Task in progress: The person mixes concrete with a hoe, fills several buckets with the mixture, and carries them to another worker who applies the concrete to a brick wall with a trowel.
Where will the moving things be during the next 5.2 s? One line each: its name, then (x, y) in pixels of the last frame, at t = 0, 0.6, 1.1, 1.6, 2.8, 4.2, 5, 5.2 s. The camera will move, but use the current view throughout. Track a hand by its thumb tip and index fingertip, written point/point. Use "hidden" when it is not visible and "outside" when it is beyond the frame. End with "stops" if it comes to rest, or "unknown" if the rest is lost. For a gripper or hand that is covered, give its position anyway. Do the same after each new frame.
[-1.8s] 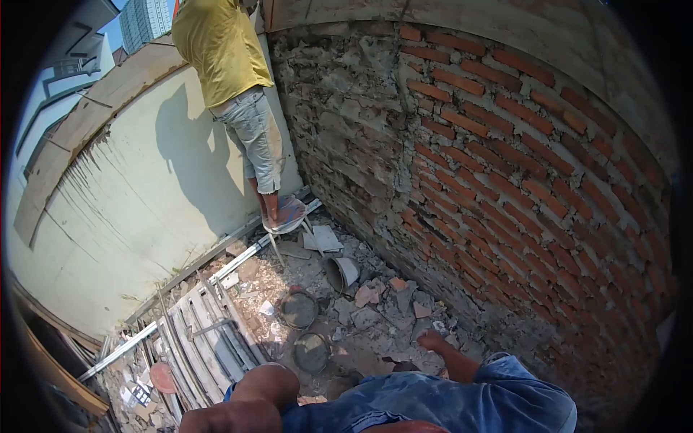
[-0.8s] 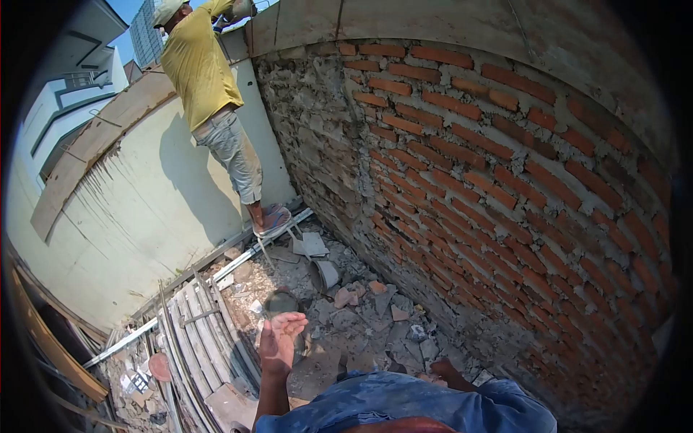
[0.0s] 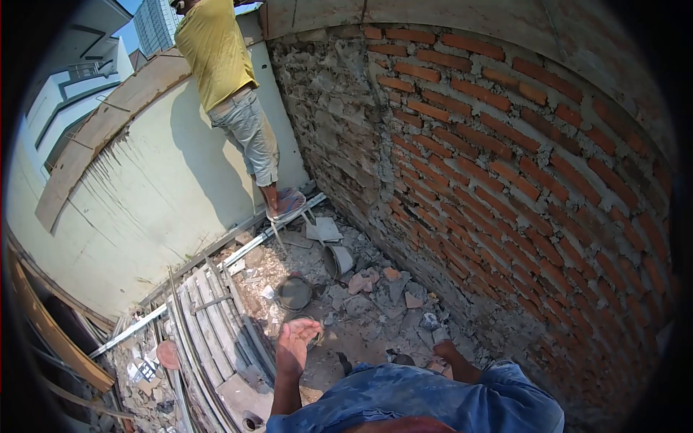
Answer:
left hand: (283, 321)/(308, 320) (291, 322)/(313, 322) (283, 324)/(306, 324) (272, 329)/(292, 328) (365, 405)/(381, 400) unknown
right hand: (433, 348)/(432, 347) (434, 349)/(436, 349) (428, 349)/(427, 349) (421, 350)/(421, 350) (445, 391)/(445, 391) (453, 404)/(455, 402) (472, 419)/(473, 417) (470, 405)/(470, 403)

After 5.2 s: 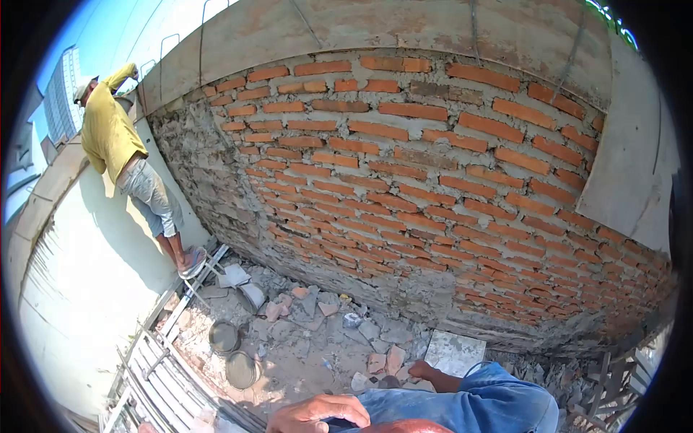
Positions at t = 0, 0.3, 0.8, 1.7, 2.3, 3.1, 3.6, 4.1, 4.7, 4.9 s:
left hand: (324, 429)/(365, 426) outside/(344, 425) (288, 427)/(320, 419) (314, 423)/(333, 417) outside outside outside/(310, 407) (268, 412)/(274, 411) (305, 426)/(311, 429) (307, 423)/(313, 427)
right hand: (411, 372)/(412, 371) (395, 361)/(396, 360) (370, 369)/(372, 370) (371, 373)/(373, 374) (378, 372)/(378, 373) (383, 370)/(383, 368) (375, 373)/(374, 372) (362, 359)/(364, 357) (383, 370)/(384, 368) (389, 371)/(389, 371)

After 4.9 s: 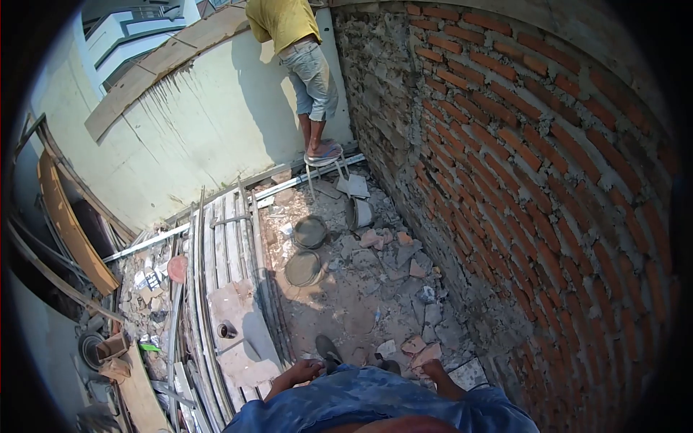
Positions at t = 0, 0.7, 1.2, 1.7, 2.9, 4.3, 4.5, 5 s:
left hand: (321, 362)/(322, 366) (317, 367)/(319, 368) (318, 364)/(317, 370) (321, 366)/(321, 368) (326, 368)/(329, 366) (147, 362)/(213, 388) (199, 321)/(222, 358) (261, 326)/(289, 384)
right hand: (419, 366)/(420, 366) (412, 355)/(413, 354) (413, 355)/(413, 353) (415, 355)/(415, 353) (418, 357)/(419, 354) (399, 356)/(400, 354) stops

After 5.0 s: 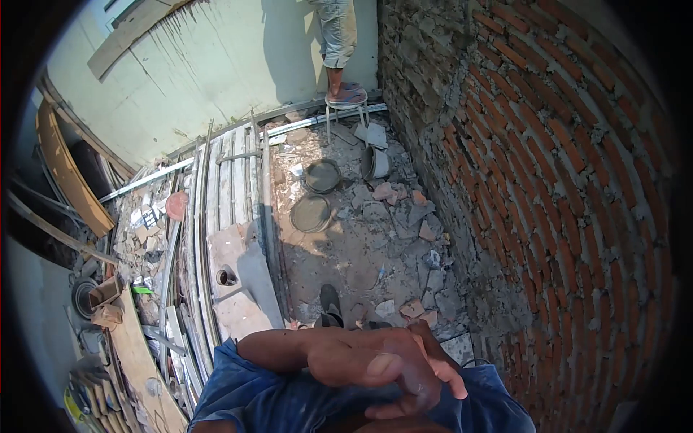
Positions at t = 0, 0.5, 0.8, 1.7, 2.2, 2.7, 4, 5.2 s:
left hand: (383, 364)/(385, 412) (289, 354)/(287, 358) (305, 366)/(307, 370) (540, 389)/(545, 354) outside/(459, 397) (258, 274)/(298, 266) (301, 316)/(312, 314) (325, 329)/(325, 326)
right hand: (408, 325)/(409, 321) (412, 319)/(413, 317) (408, 310)/(410, 307) (413, 323)/(412, 320) (409, 319)/(408, 317) (408, 312)/(408, 311) (412, 311)/(414, 309) (420, 324)/(421, 321)

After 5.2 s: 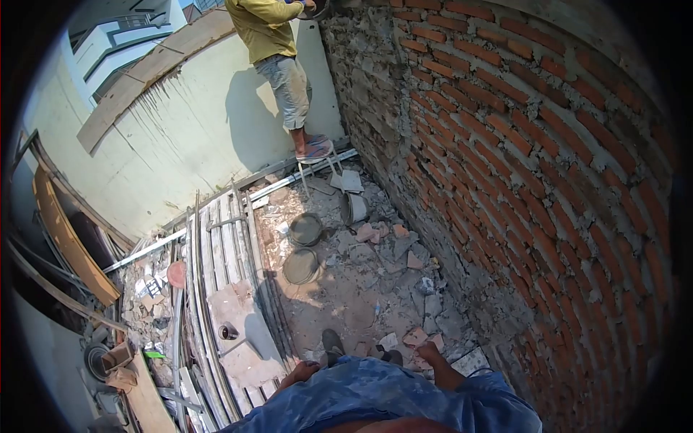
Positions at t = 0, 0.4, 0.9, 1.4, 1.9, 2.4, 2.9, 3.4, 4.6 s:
left hand: (318, 365)/(320, 363) (317, 366)/(319, 364) (317, 366)/(320, 365) (293, 317)/(296, 311) outside (309, 330)/(328, 310) (262, 286)/(269, 283) (272, 287)/(277, 289) (309, 296)/(299, 299)
right hand: (415, 347)/(417, 345) (416, 349)/(418, 346) (416, 347)/(415, 348) (419, 347)/(419, 345) (414, 347)/(417, 343) (405, 343)/(405, 341) (363, 273)/(365, 273) (352, 166)/(365, 158) (294, 282)/(294, 278)

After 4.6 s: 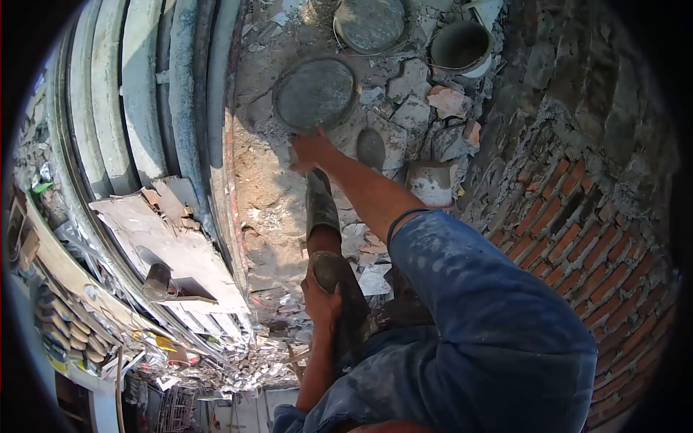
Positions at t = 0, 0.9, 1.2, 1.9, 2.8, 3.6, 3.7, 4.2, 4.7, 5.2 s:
bucket filled with wet concrete: (315, 95) (659, 171) hidden hidden hidden hidden hidden hidden hidden hidden
left hand: (337, 282)/(311, 263) (360, 260)/(329, 243) (349, 262)/(333, 250) (318, 237)/(316, 221) (335, 303)/(329, 287) (332, 334)/(329, 323) (373, 380)/(373, 364) unknown
right hand: (295, 162)/(295, 138) (652, 189)/(650, 178) unknown

